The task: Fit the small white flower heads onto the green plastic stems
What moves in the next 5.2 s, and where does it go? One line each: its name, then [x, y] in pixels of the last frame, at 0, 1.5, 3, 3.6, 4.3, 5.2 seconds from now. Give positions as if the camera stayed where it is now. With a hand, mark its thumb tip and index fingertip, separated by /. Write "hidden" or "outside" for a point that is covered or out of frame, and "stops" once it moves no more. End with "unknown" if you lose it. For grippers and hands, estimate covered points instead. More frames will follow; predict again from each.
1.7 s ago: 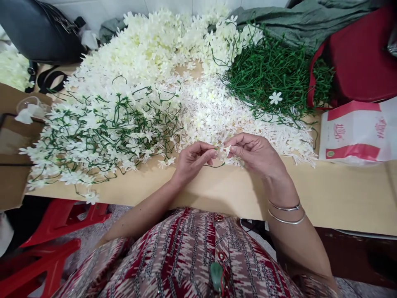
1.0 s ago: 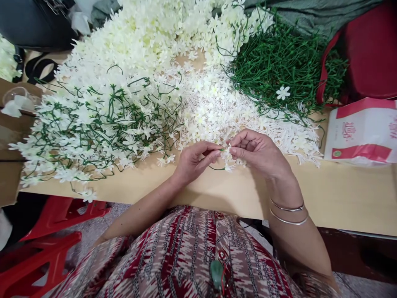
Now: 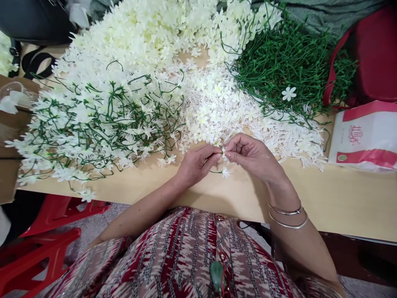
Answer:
small white flower head: [224, 153] [223, 151] hidden [223, 134] stops
green plastic stem with white blossom: [218, 171] [217, 170] [233, 153] hidden hidden hidden
left hand: [221, 156]/[223, 156] [220, 156]/[220, 159] [216, 144]/[217, 138] [225, 138]/[226, 133] [225, 141]/[224, 135] [225, 140]/[223, 144]
right hand: [223, 155]/[229, 153] [223, 153]/[226, 155] [231, 138]/[229, 139] [224, 144]/[221, 150] [227, 139]/[227, 142] [224, 144]/[224, 143]

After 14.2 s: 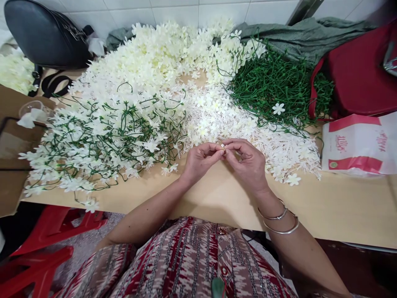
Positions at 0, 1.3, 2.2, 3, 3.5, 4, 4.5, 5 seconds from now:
small white flower head: [223, 147] [221, 147] [222, 147] [224, 149] [225, 150] stops

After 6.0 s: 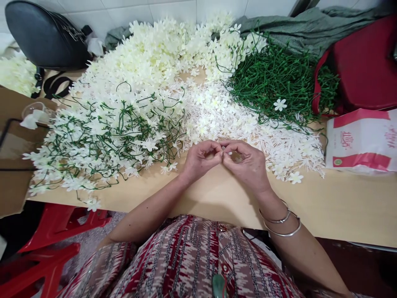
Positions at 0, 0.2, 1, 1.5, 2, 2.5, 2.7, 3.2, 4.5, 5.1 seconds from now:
left hand: [226, 154]/[222, 155] [226, 154]/[221, 156] [227, 150]/[223, 151] [225, 149]/[221, 151] [225, 150]/[223, 151] [224, 151]/[222, 152] [223, 151]/[222, 152] [222, 153]/[221, 155] [218, 146]/[215, 145] [215, 147]/[217, 145]
right hand: [222, 154]/[222, 155] [221, 153]/[225, 154] [229, 148]/[233, 142] [226, 150]/[223, 149] [225, 150]/[221, 150] [225, 151]/[222, 151] [224, 150]/[221, 151] [223, 151]/[222, 154] [223, 151]/[224, 153] [225, 149]/[224, 146]

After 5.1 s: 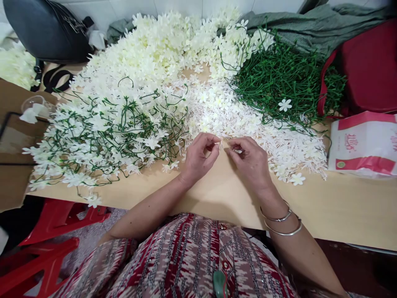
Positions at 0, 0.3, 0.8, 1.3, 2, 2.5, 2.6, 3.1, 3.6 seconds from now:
small white flower head: [221, 144] [225, 149] [231, 149] [226, 144] [225, 148] [224, 146] stops
left hand: [217, 146]/[219, 144] [229, 153]/[230, 146] [230, 154]/[230, 146] [224, 147]/[221, 148] [226, 147]/[222, 149] stops
right hand: [227, 149]/[226, 145] [233, 145]/[239, 140] [232, 145]/[231, 140] [231, 147]/[231, 140] [228, 148]/[230, 143] [228, 149]/[224, 148] stops

